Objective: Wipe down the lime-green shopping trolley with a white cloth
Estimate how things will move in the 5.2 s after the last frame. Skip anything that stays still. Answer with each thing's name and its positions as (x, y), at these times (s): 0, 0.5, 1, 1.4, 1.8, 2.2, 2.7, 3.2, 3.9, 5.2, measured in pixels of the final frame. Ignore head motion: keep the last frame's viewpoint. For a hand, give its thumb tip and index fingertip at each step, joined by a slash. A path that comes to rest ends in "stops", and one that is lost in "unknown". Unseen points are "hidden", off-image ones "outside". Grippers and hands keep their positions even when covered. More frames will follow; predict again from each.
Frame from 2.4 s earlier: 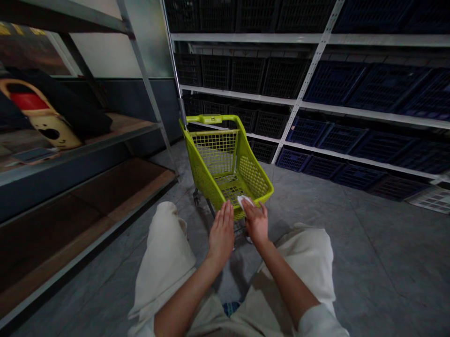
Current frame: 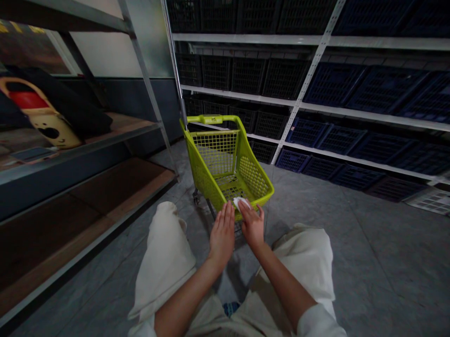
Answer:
white cloth: (240, 202) (268, 192) (252, 200) (247, 201) (261, 196) (242, 202) (270, 191) (258, 196) (246, 202) (238, 203)
right hand: (247, 220)/(237, 202) (273, 207)/(265, 190) (262, 216)/(249, 199) (254, 216)/(243, 200) (270, 209)/(258, 194) (250, 220)/(239, 202) (275, 206)/(266, 190) (268, 211)/(255, 194) (256, 217)/(243, 201) (245, 221)/(235, 204)

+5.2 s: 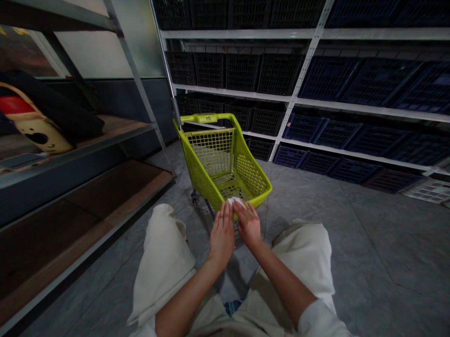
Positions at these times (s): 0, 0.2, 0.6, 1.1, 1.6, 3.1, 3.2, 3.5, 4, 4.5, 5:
lime-green shopping trolley: (221, 168) (221, 168) (221, 167) (221, 168) (220, 169) (225, 169) (226, 169) (230, 168) (245, 173) (262, 178) (268, 179)
white cloth: (236, 202) (247, 199) (251, 196) (267, 189) (238, 203) (260, 196) (253, 198) (227, 204) (205, 208) (244, 204) (269, 195)
left hand: (229, 226)/(232, 205) (227, 227)/(231, 206) (229, 226)/(232, 206) (228, 227)/(231, 206) (228, 226)/(232, 205) (219, 221)/(219, 199) (211, 217)/(211, 195) (191, 201)/(191, 183) (191, 204)/(195, 185) (205, 210)/(213, 195) (219, 221)/(228, 201)
right hand: (243, 220)/(232, 203) (259, 213)/(244, 198) (257, 212)/(246, 195) (274, 203)/(263, 188) (249, 216)/(235, 204) (268, 200)/(258, 197) (260, 202)/(252, 199) (230, 207)/(224, 204) (209, 219)/(201, 207) (254, 212)/(242, 201) (277, 203)/(266, 191)

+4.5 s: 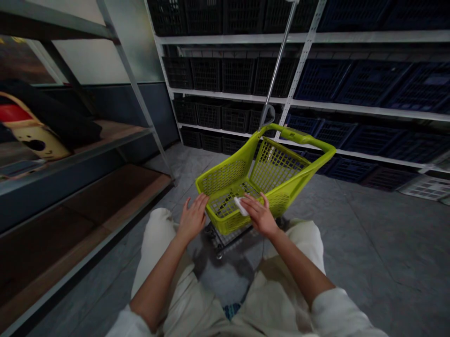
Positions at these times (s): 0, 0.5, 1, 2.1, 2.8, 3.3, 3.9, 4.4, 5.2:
lime-green shopping trolley: (257, 180) (264, 180) (264, 180) (267, 181) (267, 181) (268, 181) stops
white cloth: (240, 205) (265, 196) (234, 209) (235, 211) (235, 212) (236, 210) (243, 205) (266, 197) (239, 211)
left hand: (202, 213)/(209, 197) (216, 223)/(224, 203) (225, 234)/(228, 211) (229, 236)/(232, 211) (230, 235)/(233, 212) (231, 236)/(233, 212) (233, 236)/(234, 212) stops
right hand: (250, 213)/(238, 203) (272, 204)/(262, 192) (247, 225)/(232, 210) (246, 227)/(232, 209) (245, 230)/(230, 213) (249, 228)/(235, 208) (254, 224)/(241, 206) (273, 215)/(263, 195) (251, 229)/(235, 212)

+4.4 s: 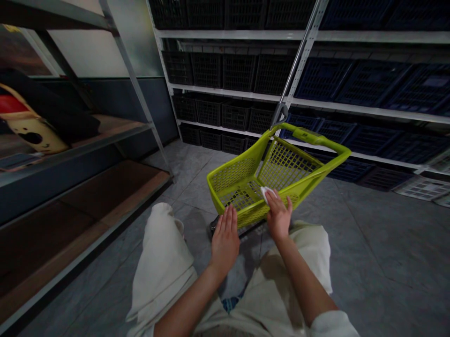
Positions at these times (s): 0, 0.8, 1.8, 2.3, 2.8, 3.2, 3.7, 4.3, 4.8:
white cloth: (266, 194) (239, 207) (272, 191) (261, 195) (239, 206) (245, 201) (271, 192) (275, 191) (256, 198)
right hand: (272, 212)/(263, 192) (251, 225)/(236, 208) (278, 207)/(269, 188) (270, 211)/(258, 194) (253, 219)/(237, 206) (253, 220)/(242, 201) (276, 205)/(268, 190) (281, 201)/(272, 190) (264, 210)/(253, 199)

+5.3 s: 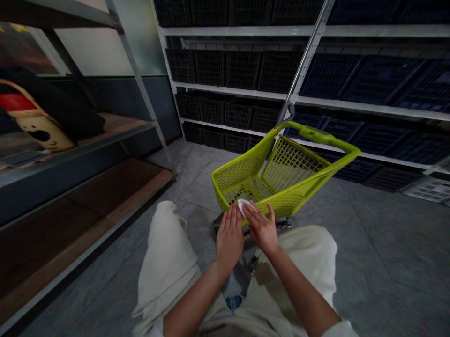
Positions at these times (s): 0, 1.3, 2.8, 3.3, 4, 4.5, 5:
white cloth: (243, 205) (254, 201) (272, 194) (268, 195) (278, 193) (258, 202) (245, 205)
right hand: (253, 221)/(241, 207) (265, 218)/(251, 200) (277, 209)/(270, 191) (276, 209)/(265, 193) (284, 206)/(274, 191) (268, 217)/(255, 201) (254, 224)/(242, 206)

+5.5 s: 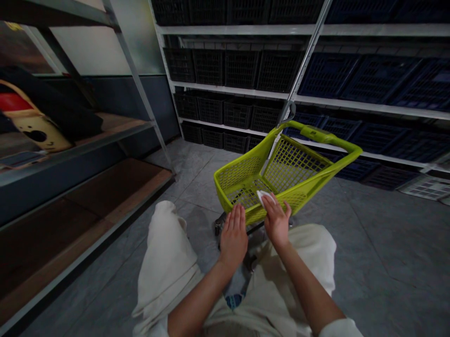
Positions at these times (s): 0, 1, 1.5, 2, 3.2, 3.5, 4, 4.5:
white cloth: (264, 197) (260, 198) (247, 204) (263, 197) (271, 195) (256, 202) (247, 205) (252, 203)
right hand: (269, 215)/(260, 196) (270, 212)/(258, 199) (254, 223)/(242, 207) (268, 213)/(259, 197) (275, 205)/(268, 193) (264, 215)/(252, 202) (254, 221)/(243, 206) (260, 217)/(250, 202)

